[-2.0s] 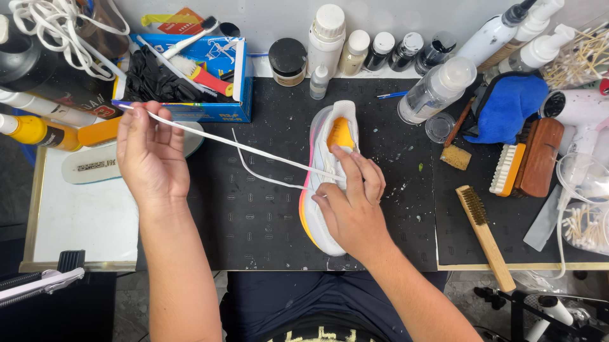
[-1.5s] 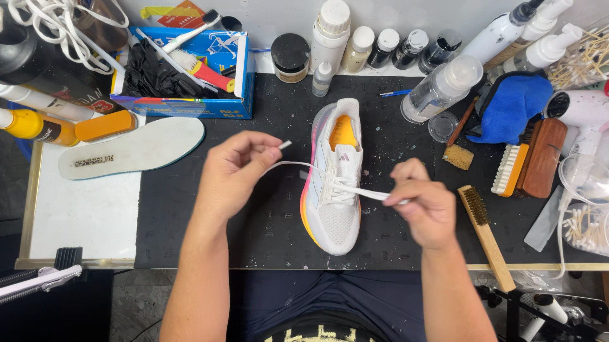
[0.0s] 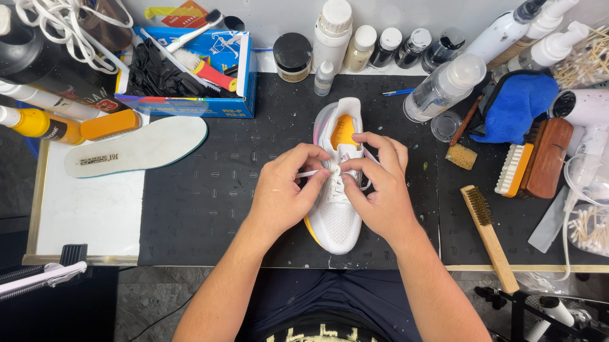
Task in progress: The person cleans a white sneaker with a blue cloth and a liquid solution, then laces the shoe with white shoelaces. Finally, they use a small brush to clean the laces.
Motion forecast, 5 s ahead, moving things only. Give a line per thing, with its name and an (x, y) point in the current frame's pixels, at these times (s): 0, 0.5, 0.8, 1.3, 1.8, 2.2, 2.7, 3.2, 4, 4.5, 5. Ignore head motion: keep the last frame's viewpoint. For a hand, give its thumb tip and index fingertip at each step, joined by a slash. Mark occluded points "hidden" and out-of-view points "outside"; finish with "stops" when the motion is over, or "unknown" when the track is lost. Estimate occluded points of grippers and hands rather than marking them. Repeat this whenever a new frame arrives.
white shoelace: (336, 181) (336, 181) (337, 182) (364, 171) (367, 173) (367, 175) (371, 176) (362, 181) (370, 187) (343, 176) (349, 186)
left hand: (327, 173)/(327, 158) (334, 174)/(341, 159) (331, 174)/(337, 162) (329, 162)/(338, 161) (334, 184)/(340, 179) (332, 178)/(334, 168) (344, 182)/(351, 172) (344, 181)/(348, 172) (373, 193)/(376, 168) (250, 139)/(259, 147) (299, 154)/(291, 139)
right hand: (345, 182)/(343, 169) (344, 177)/(345, 163) (346, 176)/(348, 168) (575, 151)/(563, 150) (563, 152)/(547, 158) (572, 156)/(562, 164) (533, 162)/(539, 157) (411, 196)/(422, 161) (395, 191)/(401, 178) (389, 167)/(386, 155) (427, 167)/(424, 163)

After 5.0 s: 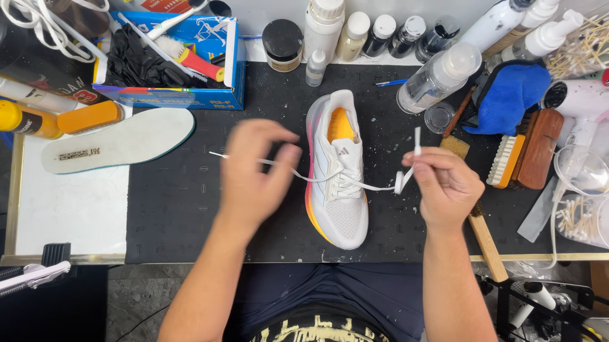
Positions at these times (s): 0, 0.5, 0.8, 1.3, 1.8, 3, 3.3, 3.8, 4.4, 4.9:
white shoelace: (341, 181) (351, 181) (352, 182) (352, 178) (344, 172) (309, 163) (315, 163) (342, 176) stops
left hand: (290, 149)/(282, 134) (352, 174)/(352, 163) (353, 175)/(352, 162) (355, 174)/(354, 160) (311, 141)/(311, 140) (156, 81)/(159, 84) (177, 77)/(180, 77) (335, 157)/(336, 140) (335, 155)/(332, 146) (348, 135)/(345, 131)
right hand: (419, 161)/(416, 157) (377, 180)/(377, 172) (376, 171)/(386, 156) (365, 169)/(372, 161) (375, 163)/(353, 154) (353, 180)/(354, 175) (359, 176)/(353, 156) (363, 171)/(360, 169) (360, 172)/(363, 161) (351, 164)/(355, 143)

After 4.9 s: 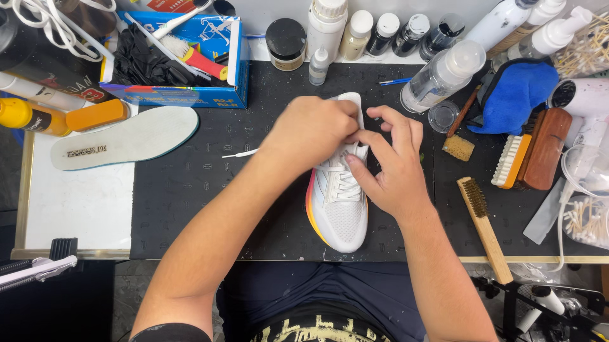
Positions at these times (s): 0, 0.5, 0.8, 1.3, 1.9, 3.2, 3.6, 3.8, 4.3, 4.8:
white sneaker with orange insole: (338, 174) (338, 174) (339, 174) (347, 181) (352, 178) (333, 158) (333, 158) (333, 158) (333, 158) (318, 154)
white shoelace: (342, 176) (332, 173) (332, 162) (355, 177) (356, 170) (343, 152) (329, 158) stops
clear inflatable plastic bag: hidden hidden hidden hidden hidden hidden hidden outside (399, 195) (383, 222)
left hand: (349, 133)/(347, 129) (296, 173)/(302, 157) (274, 126)/(284, 111) (346, 138)/(343, 134) (349, 137)/(346, 136) (321, 156)/(321, 130) (271, 160)/(265, 147) (355, 209)/(355, 194) (384, 177)/(385, 179) (372, 206)/(370, 204)
right hand: (352, 162)/(355, 141) (341, 161)/(349, 150) (345, 165)/(348, 153) (368, 168)/(367, 147) (360, 195)/(373, 154) outside outside outside (558, 162)/(548, 137) outside

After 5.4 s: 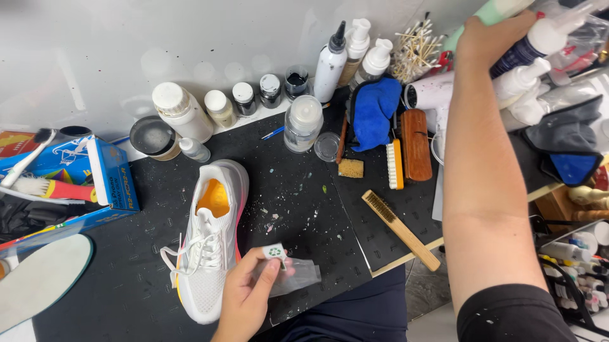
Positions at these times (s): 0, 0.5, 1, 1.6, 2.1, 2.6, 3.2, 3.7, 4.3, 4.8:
white sneaker with orange insole: (211, 240) (198, 253) (179, 257) stops
clear inflatable plastic bag: (291, 273) (280, 270) (311, 261) (310, 258) (301, 251) (291, 210) (290, 234) (296, 218) (311, 228) (311, 227)
mint green hand pump with black nozzle: (495, 14) (537, 61) (327, 328) (323, 307) (309, 296) outside (311, 341) (314, 333) stops
left hand: (275, 264)/(282, 256) (260, 263)/(262, 257) (271, 271)/(271, 269) (295, 292)/(275, 278) (280, 276)/(278, 251) (278, 249)/(285, 246) (289, 267)/(292, 264) (298, 270)/(301, 261) (310, 266)/(300, 265) (303, 246)/(306, 239)
right hand: (474, 19)/(514, 6) (489, 67)/(580, 69) (328, 327)/(315, 272) (347, 287)/(316, 250) (322, 291)/(324, 231) (307, 313)/(302, 280) (313, 290)/(308, 263) (325, 257)/(315, 244) (315, 235)/(312, 235) (316, 241)/(311, 238)

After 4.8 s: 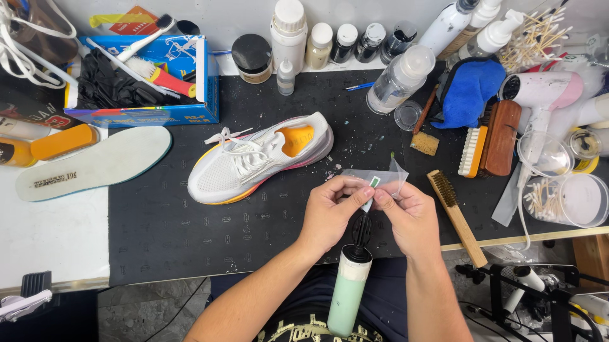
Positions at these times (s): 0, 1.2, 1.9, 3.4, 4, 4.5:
clear inflatable plastic bag: (379, 179) (404, 204) (414, 189) (393, 164) (383, 176) (377, 164)
left hand: (368, 192)/(370, 188) (368, 196)/(371, 189) (363, 205)/(363, 197) (371, 188)/(368, 184) (369, 203)/(367, 200) (356, 208)/(359, 196)
right hand: (378, 194)/(372, 191) (377, 203)/(372, 190) (385, 197)/(378, 184) (381, 193)/(380, 185) (378, 203)/(377, 201) (373, 191)/(351, 195)

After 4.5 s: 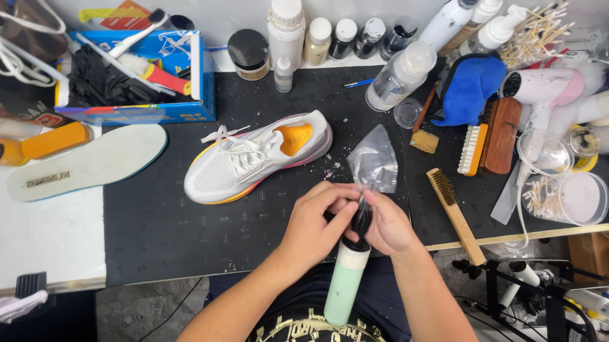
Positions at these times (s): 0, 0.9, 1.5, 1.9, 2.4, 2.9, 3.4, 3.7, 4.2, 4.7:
clear inflatable plastic bag: (373, 161) (436, 149) (408, 166) (408, 171) (410, 165) (431, 160) (412, 146) (414, 163) (467, 174) (362, 125)
mint green hand pump with black nozzle: (349, 266) (295, 221) (278, 233) (278, 231) (276, 226) (262, 225) (257, 214) (264, 212) (255, 217) (242, 215)
left hand: (352, 207)/(355, 195) (291, 252)/(284, 214) (273, 260)/(271, 223) (277, 258)/(275, 225) (276, 253)/(276, 218) (261, 251)/(265, 215) (260, 244)/(252, 201) (263, 234)/(252, 193) (334, 202)/(327, 178) (324, 174)/(313, 169)
right hand: (370, 189)/(347, 193) (376, 155)/(372, 188) (367, 159)/(364, 191) (368, 161)/(363, 193) (383, 153)/(374, 185) (398, 151)/(387, 183) (411, 167)/(370, 141) (421, 162)/(401, 144) (495, 166)/(467, 157) (367, 162)/(382, 108)

